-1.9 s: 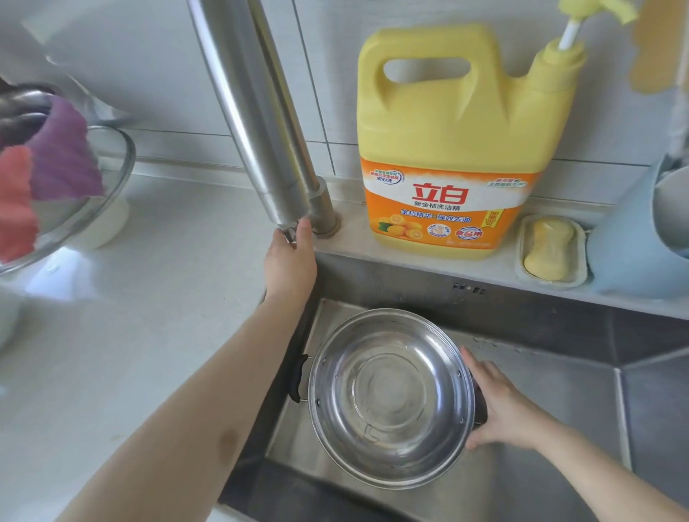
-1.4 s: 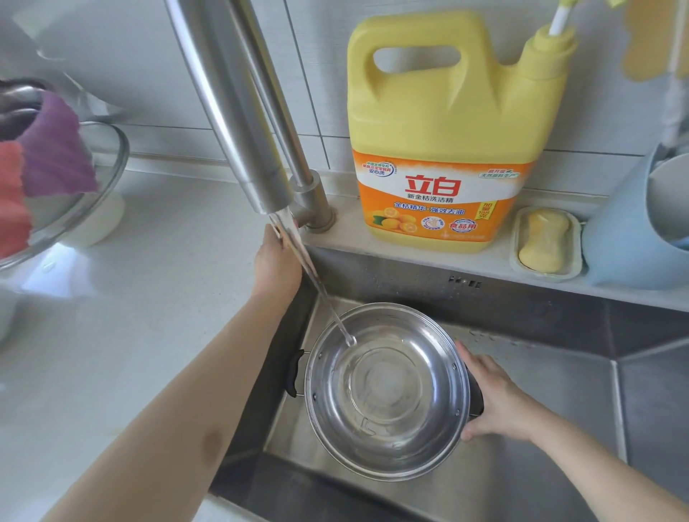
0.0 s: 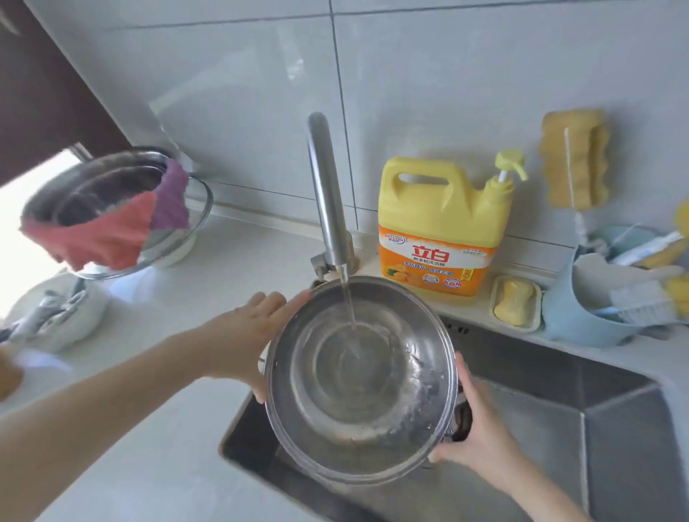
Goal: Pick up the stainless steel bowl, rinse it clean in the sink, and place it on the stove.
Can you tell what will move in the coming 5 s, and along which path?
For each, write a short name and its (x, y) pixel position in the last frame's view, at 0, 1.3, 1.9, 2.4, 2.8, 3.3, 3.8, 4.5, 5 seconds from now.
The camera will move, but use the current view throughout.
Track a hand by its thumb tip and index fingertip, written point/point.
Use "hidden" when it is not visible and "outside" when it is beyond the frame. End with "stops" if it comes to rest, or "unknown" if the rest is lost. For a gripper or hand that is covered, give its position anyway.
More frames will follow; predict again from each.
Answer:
stainless steel bowl with black handles: (361, 379) (405, 387) (460, 363) (467, 340) (438, 377) (368, 416) (370, 355) (357, 404) (408, 367)
left hand: (277, 403)/(308, 285) (315, 445)/(305, 306) (363, 371)/(331, 319) (368, 360)/(337, 302) (343, 413)/(346, 294) (248, 415)/(308, 318) (287, 416)/(264, 284) (245, 421)/(297, 297) (323, 415)/(294, 302)
right hand: (427, 468)/(453, 355) (526, 429)/(479, 279) (565, 422)/(604, 329) (586, 431)/(617, 306) (544, 433)/(529, 303) (484, 477)/(441, 359) (473, 404)/(464, 268) (464, 471)/(446, 343) (514, 444)/(504, 326)

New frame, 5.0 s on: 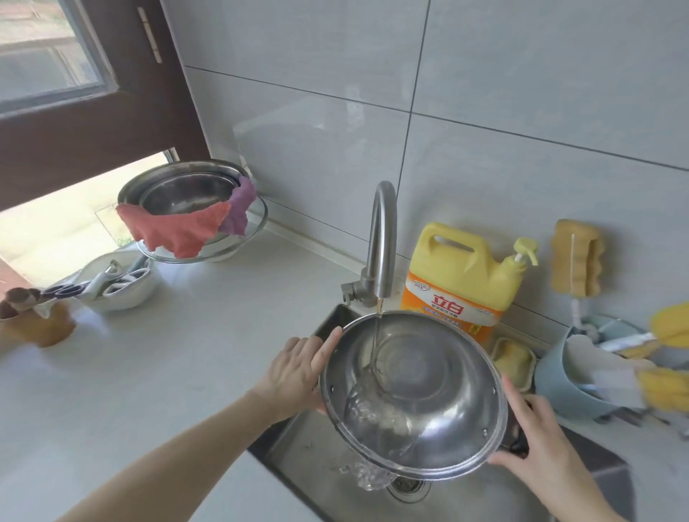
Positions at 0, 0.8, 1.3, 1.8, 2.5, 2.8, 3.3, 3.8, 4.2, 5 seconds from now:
stainless steel bowl with black handles: (413, 394) (469, 387) (442, 425) (360, 421) (427, 422) (402, 416) (413, 394) (377, 376) (340, 355) (405, 370)
left hand: (332, 420)/(330, 319) (373, 369)/(360, 319) (340, 417)/(384, 321) (273, 400)/(335, 308) (331, 441)/(355, 333) (314, 408)/(358, 313) (321, 411)/(328, 325) (297, 403)/(292, 320) (274, 377)/(259, 325) (323, 393)/(321, 314)
right hand: (491, 481)/(500, 377) (564, 447)/(593, 411) (541, 521)/(525, 386) (440, 519)/(439, 401) (528, 462)/(497, 350) (481, 499)/(482, 393) (487, 511)/(495, 396) (455, 458)/(455, 364) (419, 408)/(417, 333) (484, 463)/(485, 361)

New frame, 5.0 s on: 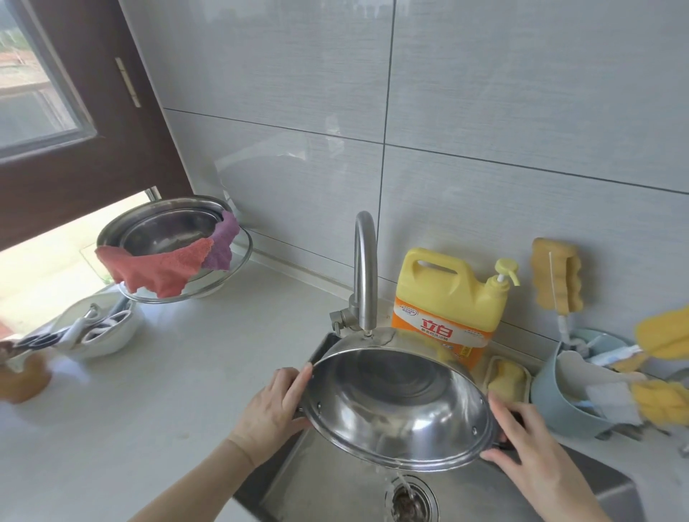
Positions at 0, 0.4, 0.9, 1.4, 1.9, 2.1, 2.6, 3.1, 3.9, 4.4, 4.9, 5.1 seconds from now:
stainless steel bowl with black handles: (398, 401) (335, 397) (418, 415) (418, 413) (319, 395) (325, 392) (421, 410) (331, 402) (478, 433) (353, 405) (356, 399) (412, 409)
left hand: (315, 431)/(308, 348) (264, 415)/(251, 363) (332, 425)/(322, 356) (332, 422)/(326, 356) (249, 425)/(230, 369) (254, 424)/(237, 361) (332, 433)/(324, 349) (257, 436)/(243, 366) (374, 435)/(373, 360) (278, 429)/(265, 362) (282, 428)/(270, 362) (329, 420)/(317, 348)
right hand: (487, 496)/(477, 387) (425, 453)/(419, 369) outside/(505, 407) outside/(501, 403) (406, 428)/(400, 357) (412, 432)/(406, 356) (520, 521)/(502, 392) (419, 440)/(416, 368) (567, 492)/(577, 409) (443, 463)/(437, 378) (442, 443)/(441, 365) (498, 499)/(491, 387)

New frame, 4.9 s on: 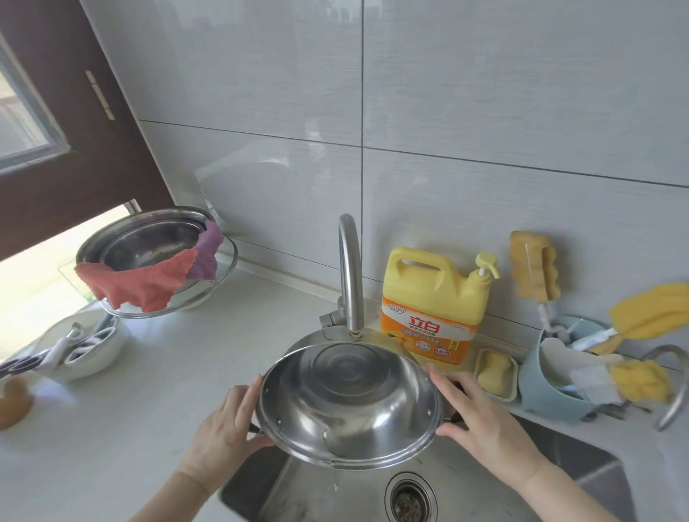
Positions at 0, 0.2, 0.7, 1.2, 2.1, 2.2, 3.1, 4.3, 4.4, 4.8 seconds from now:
stainless steel bowl with black handles: (349, 400) (404, 405) (375, 401) (347, 406) (426, 433) (418, 447) (399, 418) (430, 407) (441, 404) (470, 388)
left hand: (277, 434)/(261, 369) (323, 423)/(307, 352) (299, 427)/(283, 359) (275, 442)/(258, 380) (331, 449)/(351, 346) (315, 453)/(348, 358) (298, 450)/(326, 348) (346, 420)/(323, 362) (343, 414)/(323, 365) (345, 392)/(328, 354)
right hand: (436, 436)/(429, 360) (491, 487)/(478, 379) (465, 477)/(449, 374) (435, 436)/(430, 368) (521, 469)/(494, 366) (520, 482)/(482, 387) (504, 438)/(459, 339) (529, 451)/(542, 401) (550, 459)/(567, 414) (596, 456)/(625, 426)

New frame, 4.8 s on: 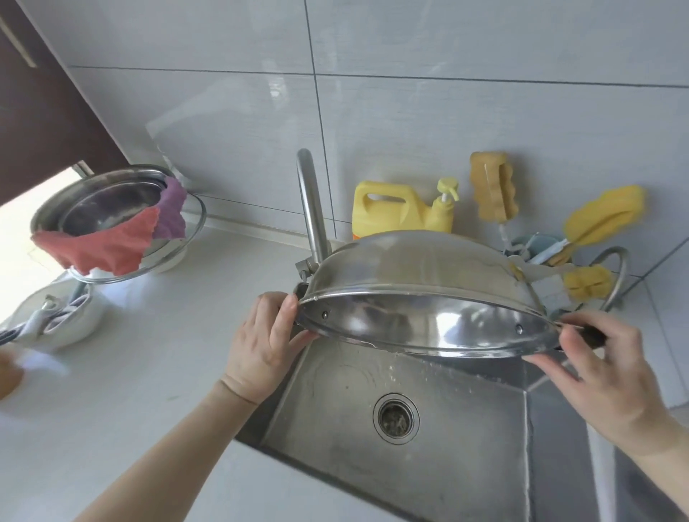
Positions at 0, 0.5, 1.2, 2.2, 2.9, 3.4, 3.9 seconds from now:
stainless steel bowl with black handles: (426, 298) (432, 396) (424, 428) (422, 428) (416, 414) (486, 306) (619, 191)
left hand: (317, 321)/(290, 281) (361, 415)/(361, 337) (360, 426)/(378, 365) (334, 292)/(310, 272) (357, 428)/(357, 351) (356, 329)/(325, 267) (368, 245)/(327, 131)
right hand: (537, 343)/(557, 308) (508, 449)/(509, 371) (486, 460)/(482, 393) (485, 461)/(479, 394) (478, 451)/(478, 381) (636, 372)/(668, 333) outside

